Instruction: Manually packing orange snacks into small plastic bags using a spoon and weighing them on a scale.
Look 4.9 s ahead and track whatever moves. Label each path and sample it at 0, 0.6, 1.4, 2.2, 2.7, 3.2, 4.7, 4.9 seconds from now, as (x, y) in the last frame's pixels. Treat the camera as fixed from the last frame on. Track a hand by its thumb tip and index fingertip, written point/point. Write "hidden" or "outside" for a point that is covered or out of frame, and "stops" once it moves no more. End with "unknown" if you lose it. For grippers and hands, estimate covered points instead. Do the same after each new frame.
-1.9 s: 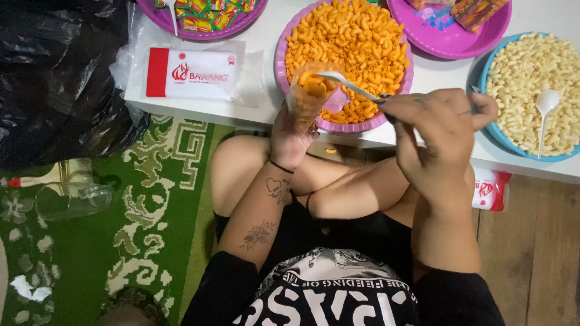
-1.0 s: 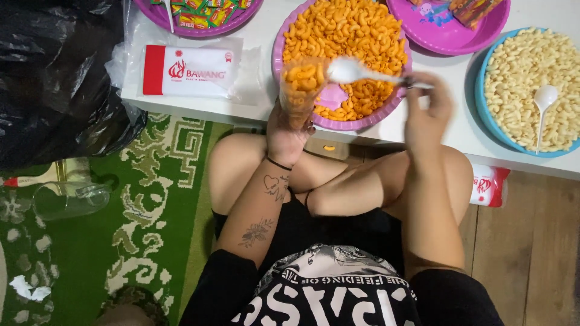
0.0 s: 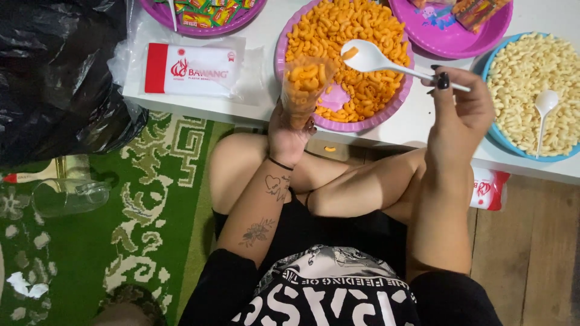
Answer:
white plastic spoon: (397, 68) (352, 82) (352, 102) stops
clear bag full of orange snacks: (304, 90) (309, 99) (311, 89) (343, 70) hidden hidden hidden outside
left hand: (282, 103)/(298, 96) (289, 102)/(304, 92) (281, 97)/(303, 104) (287, 92)/(321, 100) (296, 98)/(335, 96) (299, 100)/(336, 98) (310, 102)/(341, 105) (316, 108)/(341, 105)
right hand: (436, 83)/(444, 72) (385, 102)/(382, 88) (380, 99)/(382, 78) (372, 49)/(366, 45) unknown

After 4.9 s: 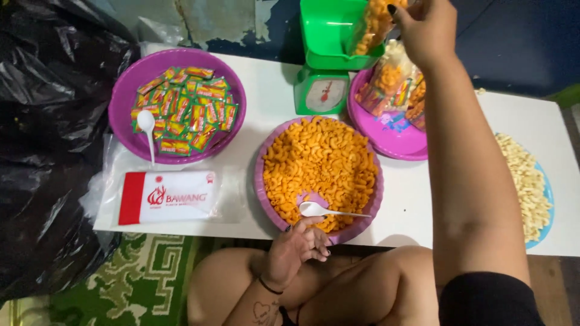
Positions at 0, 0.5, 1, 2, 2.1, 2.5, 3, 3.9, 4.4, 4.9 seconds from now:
clear bag full of orange snacks: (373, 25) (380, 23) (391, 19) (307, 225) (306, 220) (321, 218) (421, 120) (396, 105) (393, 119) (393, 119)
left hand: (299, 231)/(323, 219) (299, 223)/(324, 217) (295, 227)/(321, 218) (315, 245)/(305, 211) (314, 243)/(307, 214) (314, 245)/(303, 212) (300, 238)/(303, 215) (299, 232)/(311, 213) (279, 225)/(289, 216) (244, 223)/(257, 221)
right hand: (396, 11)/(408, 18) (403, 9)/(414, 12) outside/(427, 5) (342, 251)/(337, 242) (345, 256)/(336, 241) (358, 232)/(356, 226) (440, 122)/(441, 119) (417, 94)/(421, 91) (300, 141)/(297, 133) (219, 170)/(223, 167)

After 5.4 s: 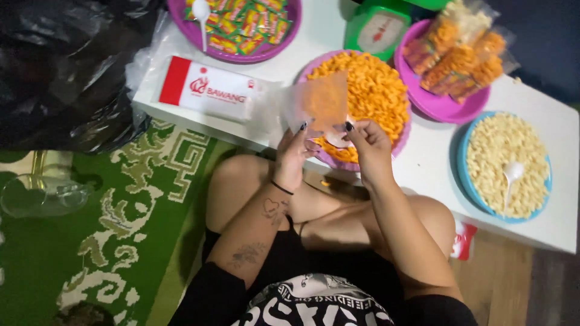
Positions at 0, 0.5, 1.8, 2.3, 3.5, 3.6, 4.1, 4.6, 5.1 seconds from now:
small clear plastic bag: (314, 105) (337, 135) (334, 158) (325, 155) (330, 168) (332, 167) (336, 161) stops
left hand: (302, 129)/(305, 133) (312, 140)/(312, 141) (324, 154)/(321, 158) (325, 154)/(321, 158) (327, 152)/(322, 156) (331, 156)/(321, 153) (324, 164)/(322, 167) (329, 161)/(346, 154) (357, 180)/(338, 138)
right hand: (347, 128)/(347, 128) (368, 144)/(366, 146) (354, 149)/(353, 149) (339, 163)/(340, 159) (336, 170)/(338, 152) (346, 164)/(351, 148) (351, 172)/(340, 167) (357, 167)/(349, 157) (359, 159)/(350, 149)

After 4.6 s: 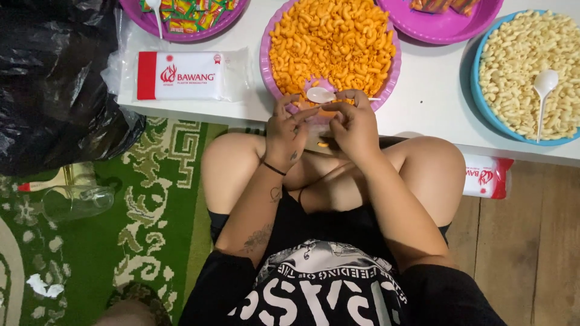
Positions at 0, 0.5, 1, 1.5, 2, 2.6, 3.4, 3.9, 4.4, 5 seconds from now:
white plastic spoon: (335, 97) (335, 97) (335, 97) (337, 96) (349, 85) (344, 66) (347, 68) (329, 90) (304, 112) (350, 74)
small clear plastic bag: (317, 122) (313, 120) (309, 115) (285, 106) (283, 107) (285, 108) (289, 108) (298, 111) (298, 114) (294, 109)
left hand: (303, 121)/(319, 109) (336, 135)/(301, 94) (321, 120)/(301, 94) (302, 103)/(275, 87) (307, 108)/(277, 91) (302, 114)/(277, 91) (305, 113)/(281, 91) (311, 113)/(289, 96) (314, 127)/(293, 97) (307, 114)/(286, 93)
right hand: (337, 121)/(326, 112) (336, 112)/(323, 103) (364, 91)/(361, 83) (368, 102)/(379, 98) (371, 83)/(372, 79) (356, 62)/(362, 65) (378, 66)/(383, 65) (349, 86)/(355, 87) (316, 123)/(312, 118) (364, 72)/(371, 75)

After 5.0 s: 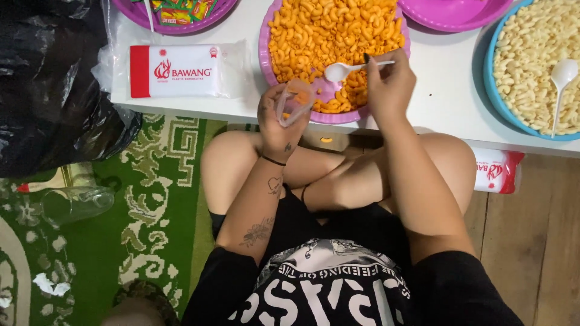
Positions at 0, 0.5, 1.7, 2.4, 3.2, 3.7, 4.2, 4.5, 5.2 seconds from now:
white plastic spoon: (356, 67) (344, 74) (317, 103) (358, 83) (354, 80) (337, 95) (342, 88) (345, 89) (325, 101)
small clear plastic bag: (295, 102) (294, 102) (301, 107) (286, 100) (290, 101) (302, 107) (316, 101) (324, 100) (311, 100)
left hand: (310, 107)/(287, 86) (309, 110)/(284, 86) (315, 113)/(286, 88) (302, 105)/(275, 84) (307, 106)/(277, 84) (321, 112)/(284, 87) (326, 126)/(277, 77) (284, 95)/(310, 94) (286, 97)/(306, 95)
right hand: (370, 62)/(377, 65) (363, 69)/(368, 71) (333, 102)/(340, 100) (375, 77)/(382, 75) (377, 70)/(385, 71) (358, 88)/(365, 85) (357, 84)/(361, 82) (361, 84)/(369, 85) (352, 104)/(338, 104)

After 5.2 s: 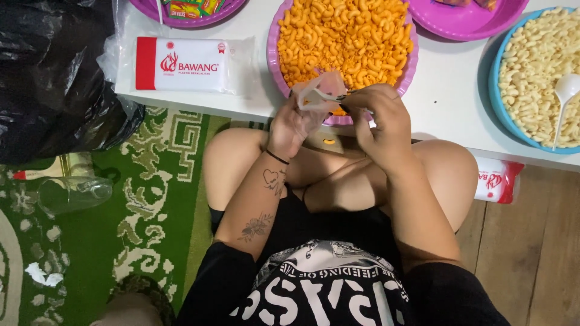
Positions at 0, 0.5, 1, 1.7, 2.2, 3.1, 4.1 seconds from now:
white plastic spoon: (333, 99) (343, 101) (333, 104) (347, 74) (367, 70) (336, 102) (360, 76)
small clear plastic bag: (317, 98) (315, 102) (315, 103) (290, 96) (292, 95) (310, 101) (293, 101)
left hand: (292, 93)/(312, 92) (289, 85)/(310, 90) (288, 89)/(308, 93) (269, 82)/(295, 78) (271, 83)/(292, 86) (281, 88)/(299, 92) (269, 90)/(287, 85)
right hand: (360, 103)/(347, 103) (365, 103)/(352, 100) (358, 106)/(349, 104) (368, 73)/(367, 71) (394, 71)/(394, 67) (358, 106)/(347, 102) (385, 77)/(379, 75)

